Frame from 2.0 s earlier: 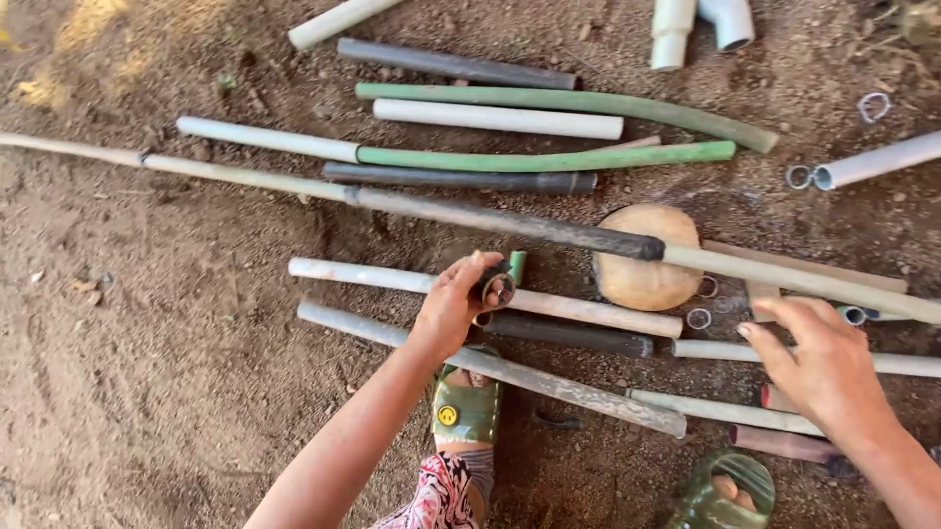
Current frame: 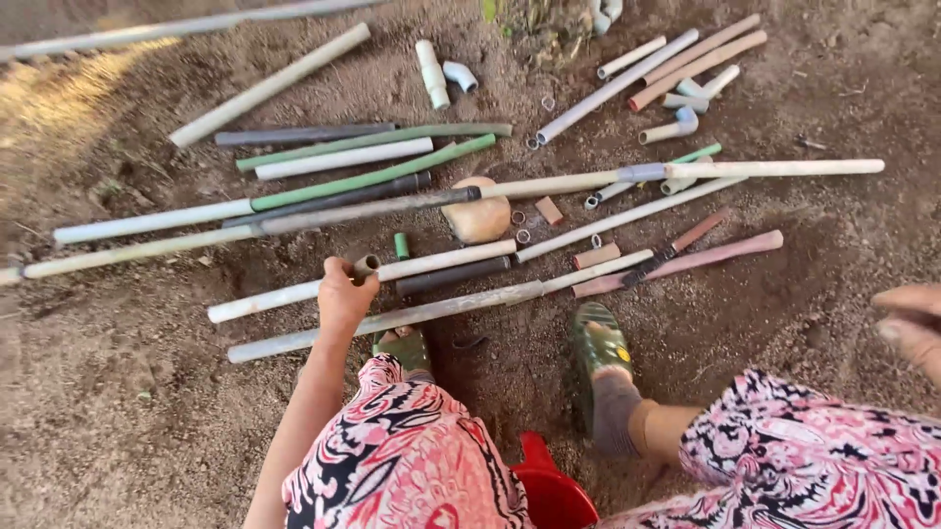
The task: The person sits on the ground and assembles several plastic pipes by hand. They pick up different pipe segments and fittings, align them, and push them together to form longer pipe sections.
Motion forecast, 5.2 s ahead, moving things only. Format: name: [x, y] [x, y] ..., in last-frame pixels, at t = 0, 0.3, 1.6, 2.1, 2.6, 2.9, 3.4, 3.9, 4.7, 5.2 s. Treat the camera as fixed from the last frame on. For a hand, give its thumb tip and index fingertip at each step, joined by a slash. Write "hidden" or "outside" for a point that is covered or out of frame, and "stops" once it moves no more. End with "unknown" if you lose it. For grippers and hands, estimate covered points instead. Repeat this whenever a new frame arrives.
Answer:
brownish-gray elbow fitting: [362, 267] [290, 211] hidden hidden [474, 161] [440, 149] [436, 139] [438, 158] [441, 170] [431, 162]
long light gray pipe: hidden hidden hidden hidden [550, 110] [605, 103] [704, 29] [677, 49] [670, 59] [641, 86]
left hand: [374, 277]/[351, 271] [306, 211]/[279, 200] [494, 150]/[490, 147] unknown
right hand: [886, 325]/[876, 302] [680, 256]/[663, 237] unknown

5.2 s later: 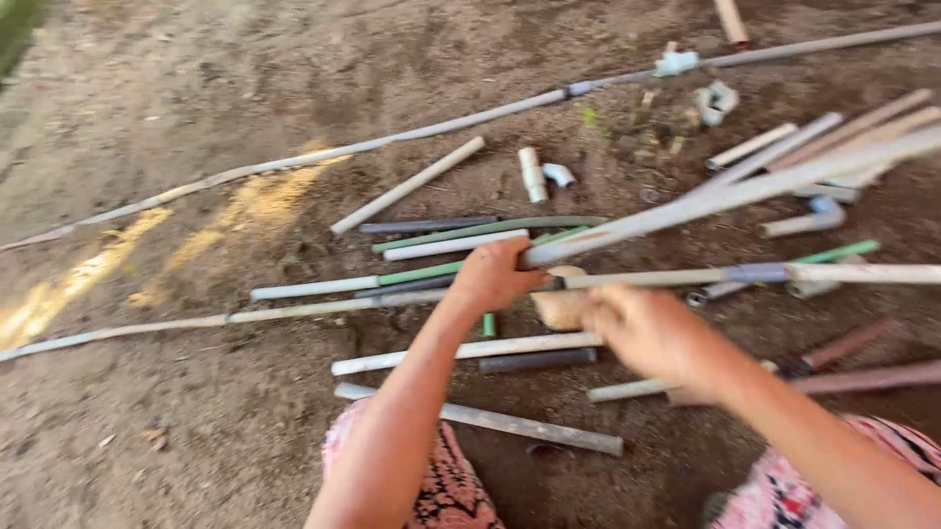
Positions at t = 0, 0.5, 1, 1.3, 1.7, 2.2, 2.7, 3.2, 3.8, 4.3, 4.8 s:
brownish-gray elbow fitting: [523, 260] hidden hidden hidden hidden hidden [475, 279] [516, 313] [440, 298] [378, 286] [287, 305]
long light gray pipe: [735, 195] [625, 255] [692, 234] [680, 233] [604, 230] [653, 215] [666, 123] [765, 186] [738, 205] [639, 203] [533, 213]
left hand: [544, 278]/[529, 261] [546, 282]/[543, 249] [525, 278]/[516, 248] [533, 278]/[521, 251] [537, 267]/[522, 246] [525, 265]/[511, 245] [525, 263]/[506, 241] [572, 307]/[555, 285] [585, 264]/[558, 226] [532, 252]/[528, 228] [509, 242]/[507, 213]
right hand: [592, 311]/[589, 298] outside/[155, 438] [371, 157]/[353, 128] [391, 195]/[372, 175] [269, 269]/[248, 249] [206, 427]/[204, 367] [712, 180]/[696, 197] [775, 141]/[749, 180] [814, 141]/[776, 167] [769, 139]/[743, 157] [666, 173]/[648, 185]

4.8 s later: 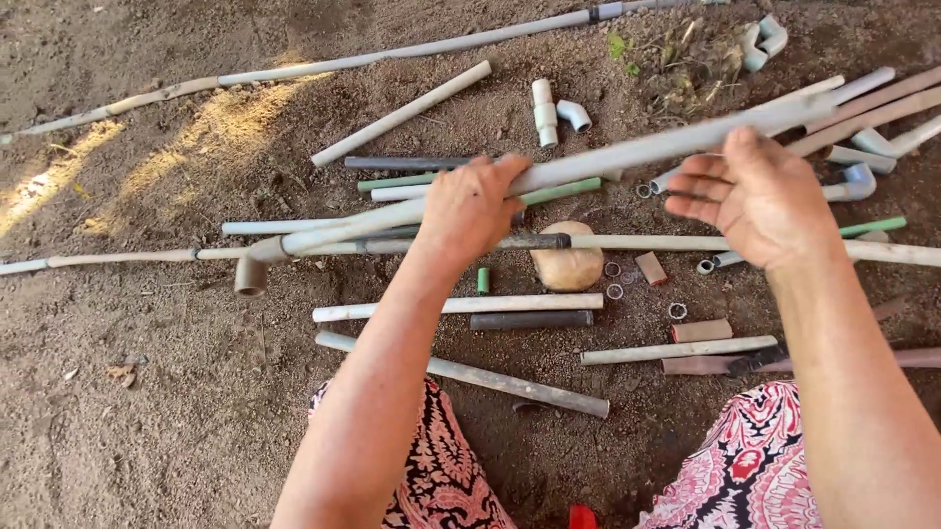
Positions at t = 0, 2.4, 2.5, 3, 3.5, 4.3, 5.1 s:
brownish-gray elbow fitting: [256, 266] [321, 353] [350, 346] [419, 309] [226, 301] [233, 278] [224, 282]
long light gray pipe: [551, 173] [477, 160] [515, 160] [636, 182] [444, 226] [464, 249] [465, 249]
wide light gray pipe: hidden [449, 159] [481, 164] [626, 183] [936, 215] outside outside
long curved dull green pipe: hidden [864, 159] [919, 140] outside outside outside outside
left hand: [521, 206]/[521, 171] [489, 179]/[472, 151] [518, 180]/[501, 154] [631, 209]/[634, 171] [470, 246]/[465, 232] [478, 275]/[478, 258] [475, 276]/[472, 263]

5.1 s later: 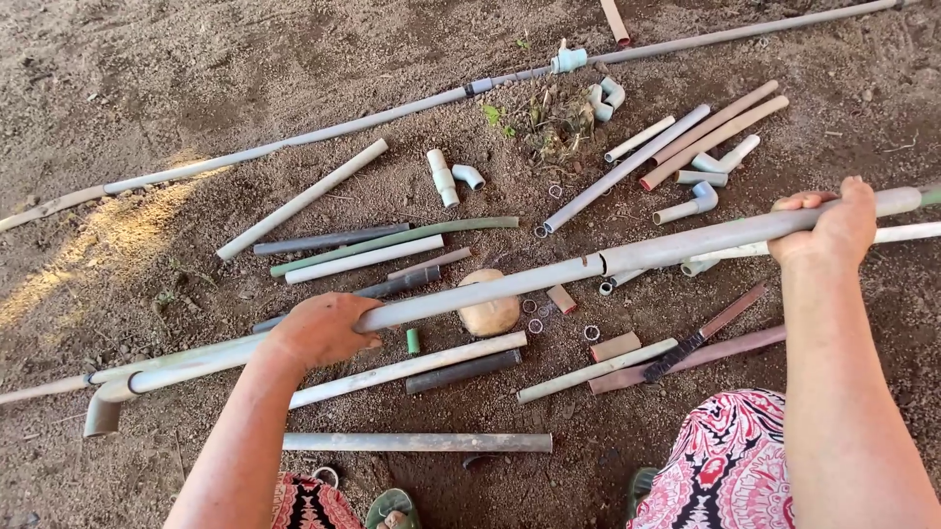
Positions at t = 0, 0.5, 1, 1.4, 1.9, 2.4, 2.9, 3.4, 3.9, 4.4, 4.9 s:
brownish-gray elbow fitting: [106, 407] [109, 427] [124, 420] [159, 411] [115, 394] [213, 433] [126, 410] [74, 434] [110, 457] [65, 454] [34, 509]
long light gray pipe: [368, 320] [372, 326] [373, 328] [320, 336] [277, 329] [313, 372] [263, 345] [215, 359] [213, 375] [215, 363] [179, 401]
wide light gray pipe: [762, 228] [773, 224] [748, 225] [593, 226] [531, 240] [490, 277] [468, 265] [425, 278] [401, 250] [443, 249] [407, 242]
long curved dull green pipe: [931, 195] [931, 186] [931, 176] [788, 157] [743, 176] [792, 141] [795, 163] [796, 199] [737, 267] [706, 286] [706, 286]
short black pipe: [463, 370] [463, 370] [463, 370] [463, 370] [463, 370] [463, 370] [463, 370] [463, 370] [463, 370] [463, 370] [481, 382]
left hand: [381, 344]/[378, 331] [387, 349]/[383, 342] [404, 348]/[399, 339] [419, 315]/[413, 289] [388, 308]/[385, 282] [454, 331]/[450, 269] [423, 304]/[422, 277] [392, 309]/[378, 299] [372, 303]/[366, 268] [385, 307]/[379, 266] [358, 318]/[342, 271]
right hand: [847, 180]/[839, 192] [865, 179]/[858, 194] [833, 173]/[830, 176] [668, 170]/[660, 182] [599, 187]/[595, 208] [534, 224]/[545, 241] [648, 166]/[632, 189] [761, 168]/[756, 180] [701, 263]/[693, 296] [498, 368]/[492, 350] [512, 396]/[511, 378]

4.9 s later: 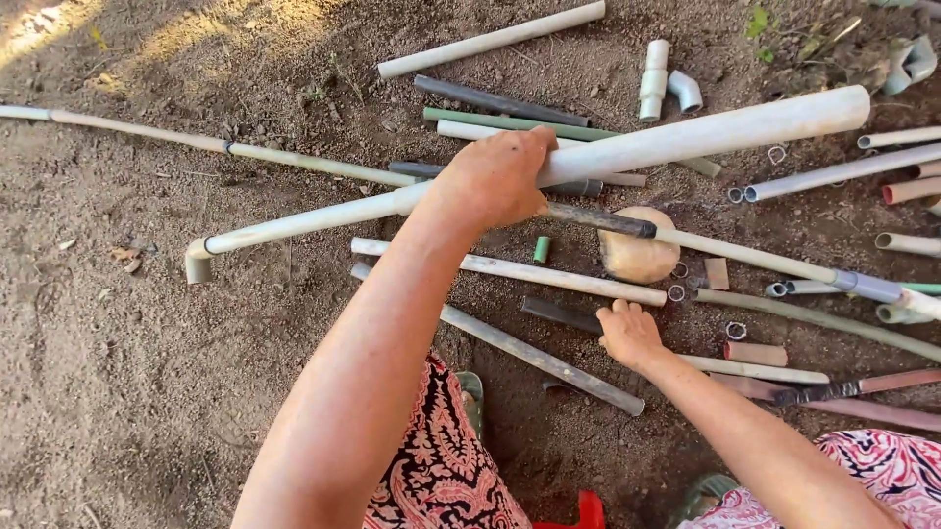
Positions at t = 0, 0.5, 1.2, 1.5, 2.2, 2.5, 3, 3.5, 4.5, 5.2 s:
brownish-gray elbow fitting: [197, 260] [228, 259] [283, 214] [290, 223] [333, 320] [338, 312] [349, 296] hidden hidden [268, 260]
long light gray pipe: [338, 215] [366, 222] [444, 215] [450, 213] [377, 278] [541, 235] [426, 238] [490, 229] [373, 242] [383, 241]
wide light gray pipe: [647, 148] [695, 148] [647, 218] [697, 200] [657, 88] [757, 3] [725, 107] [662, 45] [644, 204] [672, 220]
short black pipe: [576, 317] [575, 336] stops
long black pipe with flared end: [497, 178] [497, 178] [472, 164] [519, 148] outside outside outside outside outside outside
left hand: [543, 210]/[546, 149] [575, 194]/[576, 161] [692, 212]/[693, 210] [671, 187]/[668, 173] [596, 167]/[590, 104] [671, 162]/[680, 28] [628, 183]/[660, 105] [598, 167]/[574, 116] [592, 249]/[605, 202] [614, 263]/[629, 215]
right hand: [600, 345]/[607, 327] [590, 231]/[595, 228] [570, 199]/[574, 181] [616, 176]/[622, 159] outside outside outside outside outside outside

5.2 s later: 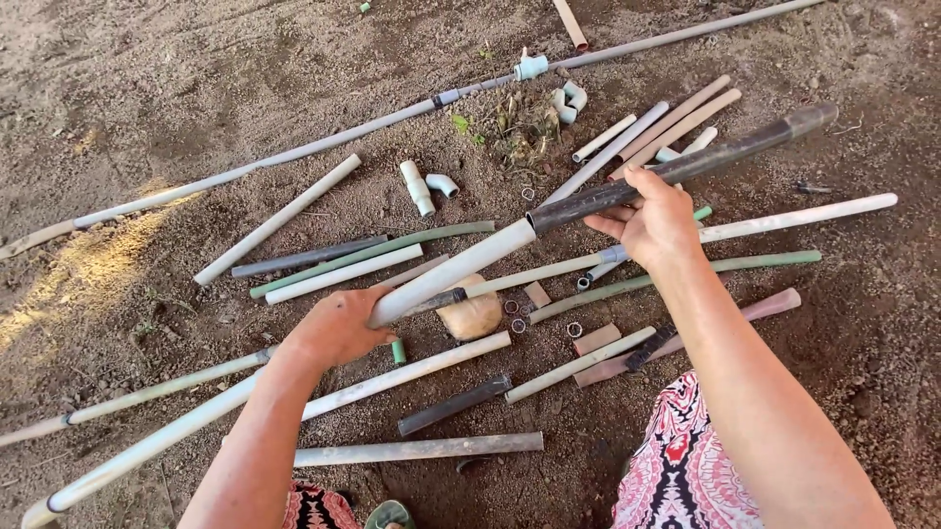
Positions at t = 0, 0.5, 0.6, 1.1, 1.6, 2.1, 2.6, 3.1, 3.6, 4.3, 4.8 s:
brownish-gray elbow fitting: [37, 514] hidden hidden hidden hidden hidden hidden outside hidden hidden hidden
long light gray pipe: [169, 433] [173, 441] [182, 445] [194, 423] [237, 381] [242, 381] [180, 448] [234, 476] [336, 431] [384, 411] hidden
wide light gray pipe: [422, 288] [422, 288] [420, 277] [412, 269] [428, 272] [439, 260] [409, 287] [451, 362] [476, 361] [479, 382] [473, 413]
long black pipe with flared end: [684, 165] [669, 214] [667, 248] [651, 297] stops
bluish-gray straight pipe: [603, 157] [603, 157] [603, 157] [603, 157] [596, 153] [614, 150] [718, 87] [697, 267] [672, 289] [660, 281] [660, 281]
left hand: [394, 341]/[394, 299] [392, 350]/[388, 306] [394, 346]/[388, 301] [391, 332]/[382, 291] [399, 316]/[395, 283] [412, 313]/[409, 279] [391, 347]/[383, 300] [426, 404]/[425, 368] [452, 389]/[442, 342] [447, 402]/[431, 349] [424, 412]/[417, 373]
right hand: [633, 169]/[630, 179] [620, 208]/[622, 218] [617, 244]/[623, 256] [626, 289]/[651, 304] [527, 219]/[532, 207] [573, 195]/[581, 204] [661, 128]/[679, 120] [567, 324]/[592, 326] [567, 328]/[579, 337] [610, 181]/[612, 184] [613, 154]/[620, 147]

